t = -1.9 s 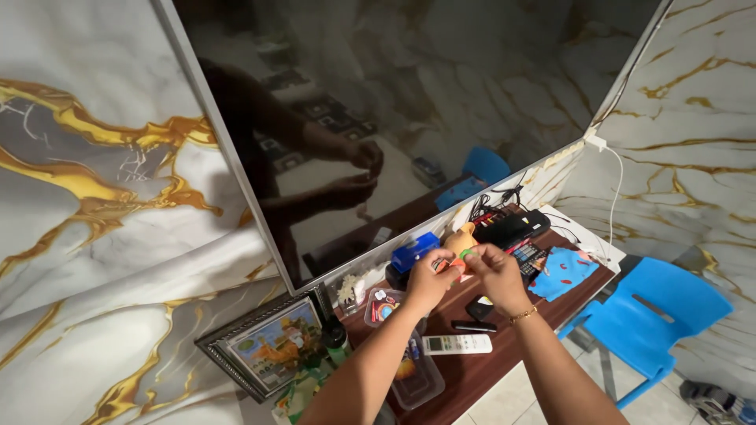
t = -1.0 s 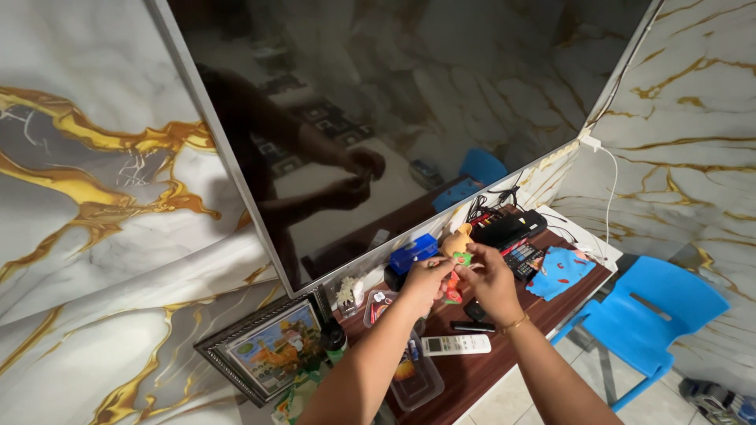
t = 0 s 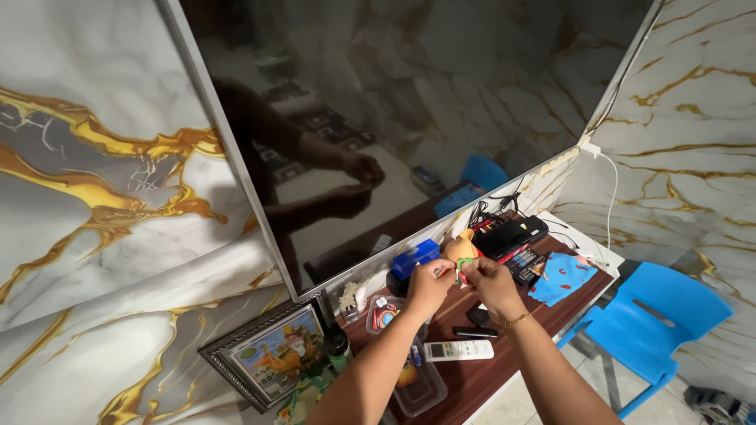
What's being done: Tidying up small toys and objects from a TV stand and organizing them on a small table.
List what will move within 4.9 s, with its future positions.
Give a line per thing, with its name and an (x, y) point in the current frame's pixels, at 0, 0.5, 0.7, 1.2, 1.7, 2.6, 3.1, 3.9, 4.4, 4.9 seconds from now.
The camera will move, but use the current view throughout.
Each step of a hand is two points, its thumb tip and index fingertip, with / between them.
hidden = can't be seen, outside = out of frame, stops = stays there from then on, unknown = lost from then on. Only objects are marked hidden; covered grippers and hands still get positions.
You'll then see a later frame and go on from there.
red and green paper cutout with white back: (462, 270) (455, 276) (453, 274) (441, 276) (426, 271) (452, 279) (442, 264) (438, 255) (437, 256) (443, 270)
left hand: (455, 271)/(455, 268) (444, 267)/(444, 260) (444, 268)/(447, 264) (422, 253)/(443, 265) (414, 253)/(430, 256) (431, 293)/(436, 305) (436, 258)/(436, 265) (438, 258)/(439, 270) (428, 252)/(433, 253) (435, 266)/(439, 269)
right hand: (464, 265)/(463, 277) (457, 271)/(461, 272) (454, 274)/(451, 266) (447, 270)/(443, 261) (436, 263)/(431, 265) (461, 276)/(456, 270) (455, 283)/(455, 269) (447, 256)/(449, 259) (441, 263)/(440, 267) (440, 259)/(447, 258)

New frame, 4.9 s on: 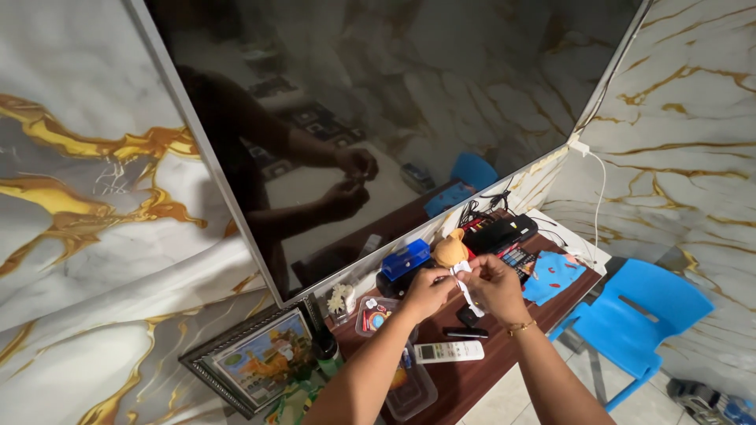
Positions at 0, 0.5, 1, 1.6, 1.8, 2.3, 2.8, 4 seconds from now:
red and green paper cutout with white back: (464, 283) (456, 275) (460, 279) (460, 284) (437, 288) hidden hidden (438, 313)
clear plastic lid: (376, 318) (376, 318) (376, 318) (376, 318) (376, 318) (425, 282) (416, 271) (416, 225)
left hand: (456, 279)/(460, 282) (440, 264)/(444, 274) (458, 276)/(457, 288) (460, 271)/(466, 274) (436, 273)/(444, 275) (405, 289)/(406, 302) (404, 296)/(408, 309) (428, 349)/(430, 322)
right hand: (461, 272)/(467, 271) (476, 278)/(465, 271) (464, 280)/(461, 271) (460, 285)/(461, 280) (456, 284)/(456, 283) (455, 316)/(448, 298) (453, 322)/(460, 314) (441, 312)/(439, 318)

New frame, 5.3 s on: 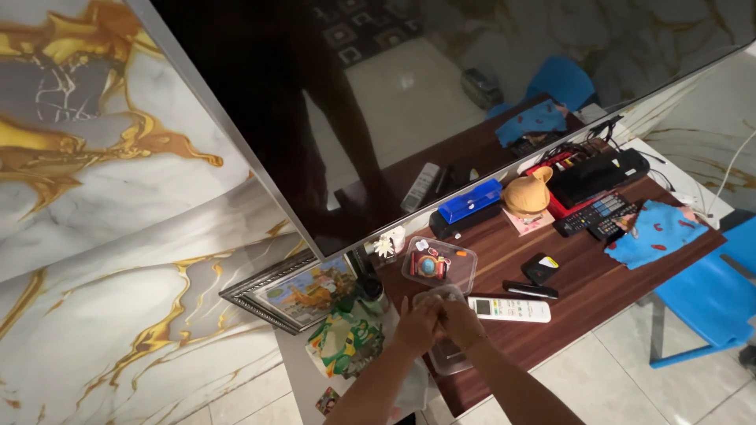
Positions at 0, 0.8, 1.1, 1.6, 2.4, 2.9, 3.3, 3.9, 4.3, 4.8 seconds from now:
clear plastic container: (448, 344) (468, 365) (475, 364) (469, 363) (479, 383) (475, 400) (483, 385) (452, 363) (447, 366) (441, 361)
red card with blue circle: (429, 267) (446, 287) (456, 296) (470, 357) (423, 366) stops
left hand: (446, 333)/(439, 300) (457, 343)/(461, 323) (462, 349)/(466, 327) (459, 345)/(461, 319) (466, 362)/(470, 344) (488, 388)/(486, 348) (479, 397)/(473, 341) (444, 356)/(448, 325) (441, 360)/(444, 327) (434, 355)/(438, 321)
right hand: (437, 312)/(435, 306) (445, 293)/(447, 270) (459, 292)/(460, 285) (476, 347)/(469, 342) (460, 296)/(458, 288) (457, 288)/(459, 288) (481, 292)/(481, 287) (470, 307)/(473, 305) (455, 310)/(454, 304) (473, 292)/(482, 290)

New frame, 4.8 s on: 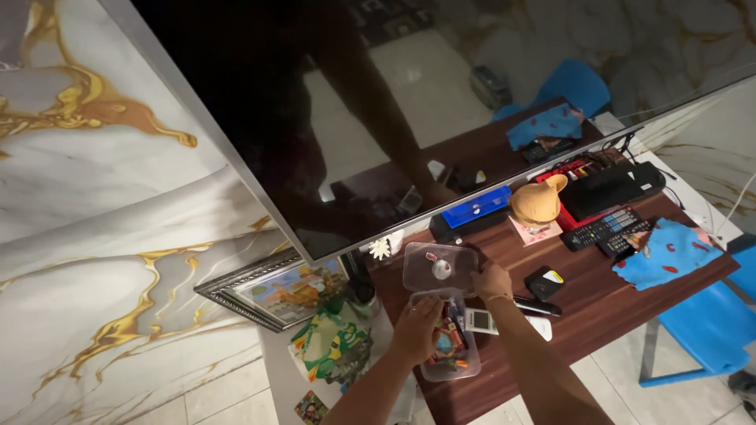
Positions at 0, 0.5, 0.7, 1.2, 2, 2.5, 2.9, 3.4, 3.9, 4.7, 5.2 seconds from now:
clear plastic container: (446, 339) (432, 342) (426, 342) (419, 348) (457, 327) (463, 330) (443, 328) (422, 318) (421, 309) (421, 320) (394, 326)
clear plastic lid: (441, 268) (423, 266) (419, 265) (448, 257) (453, 281) (457, 303) (430, 308) (414, 300) (417, 294) (417, 307) (399, 312)
left hand: (437, 333)/(440, 301) (428, 337)/(427, 304) (422, 335)/(419, 302) (401, 335)/(399, 303) (399, 309)/(394, 282) (410, 304)/(403, 278) (378, 295)/(378, 282) (378, 286)/(372, 276) (390, 287)/(384, 273) stops
right hand: (473, 271)/(480, 269) (443, 288)/(449, 242) (440, 284)/(447, 240) (477, 261)/(476, 258) (655, 341)/(657, 338) (444, 323)/(453, 311) (404, 340)/(408, 321) (390, 336)/(421, 297) (390, 333)/(422, 283) (387, 338)/(418, 286) (389, 326)/(417, 289)

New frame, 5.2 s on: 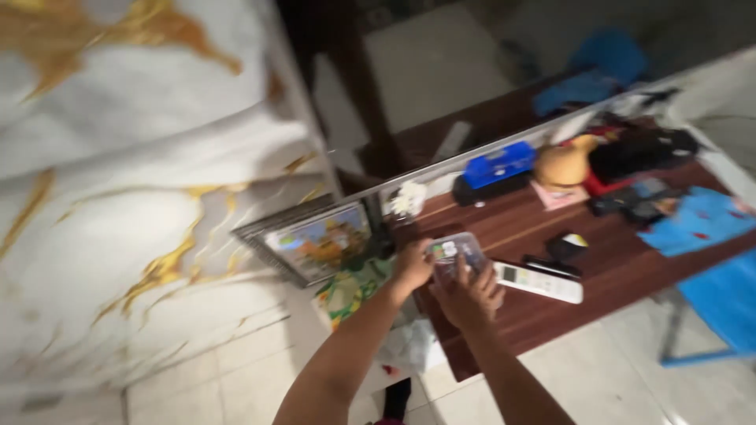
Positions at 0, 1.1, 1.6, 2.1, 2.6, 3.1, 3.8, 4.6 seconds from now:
clear plastic container: (459, 267) (340, 271) (340, 271) (340, 271) (340, 271) (340, 271) (731, 356) (546, 247)
clear plastic lid: (458, 260) (338, 268) (338, 268) (338, 268) (338, 268) (338, 268) (734, 353) (546, 244)
small colorful picture card: hidden hidden (354, 303) (351, 327) (335, 335) hidden hidden hidden
left hand: (432, 254)/(430, 241) (361, 267)/(363, 256) (341, 313)/(325, 310) (353, 329)/(344, 326) (331, 333)/(329, 336) (466, 305)/(475, 314) (522, 329)/(510, 320) (407, 249)/(408, 257)
right hand: (430, 289)/(461, 255) (397, 280)/(406, 250) (349, 323)/(369, 302) (354, 331)/(364, 321) (411, 296)/(414, 290) (567, 261)/(572, 239) (562, 272)/(555, 262) (475, 282)/(499, 251)

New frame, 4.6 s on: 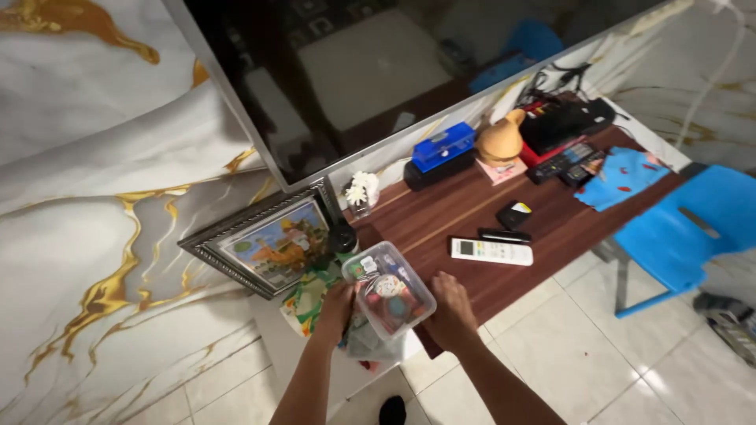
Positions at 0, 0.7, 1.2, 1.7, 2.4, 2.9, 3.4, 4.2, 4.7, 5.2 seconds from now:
clear plastic container: (389, 292) (375, 284) (367, 302) (367, 302) (367, 302) (367, 302) (367, 302) (367, 302) (367, 302) (388, 272)
clear plastic lid: (389, 289) (375, 282) (367, 300) (367, 300) (367, 300) (367, 300) (367, 300) (367, 300) (367, 300) (388, 269)
small colorful picture card: hidden (361, 314) (353, 295) hidden hidden hidden hidden hidden (351, 283) (355, 231)
black pen-like tube: (504, 236) (454, 243) (456, 244) (471, 213) (475, 197) (446, 209) (430, 192) stops
tan clay jug: (500, 141) (500, 141) (500, 141) (500, 141) (500, 141) (500, 141) (454, 187) (453, 183) (435, 150) (435, 150)
left hand: (355, 284)/(358, 292) (364, 286)/(366, 295) (337, 281)/(342, 284) (347, 304)/(349, 305) (348, 306)/(348, 307) (345, 309)/(347, 313) (353, 310)/(355, 315) (343, 307)/(343, 310) (340, 272)/(343, 275) (345, 229)/(343, 227)
right hand: (419, 308)/(436, 277) (485, 251)/(482, 237) (478, 261)/(481, 249) (474, 235)/(481, 239) (497, 215)/(507, 210) (485, 217)/(489, 207) (471, 211)/(480, 179) (466, 202)/(475, 188) (458, 228)/(459, 217) (430, 294)/(437, 279)

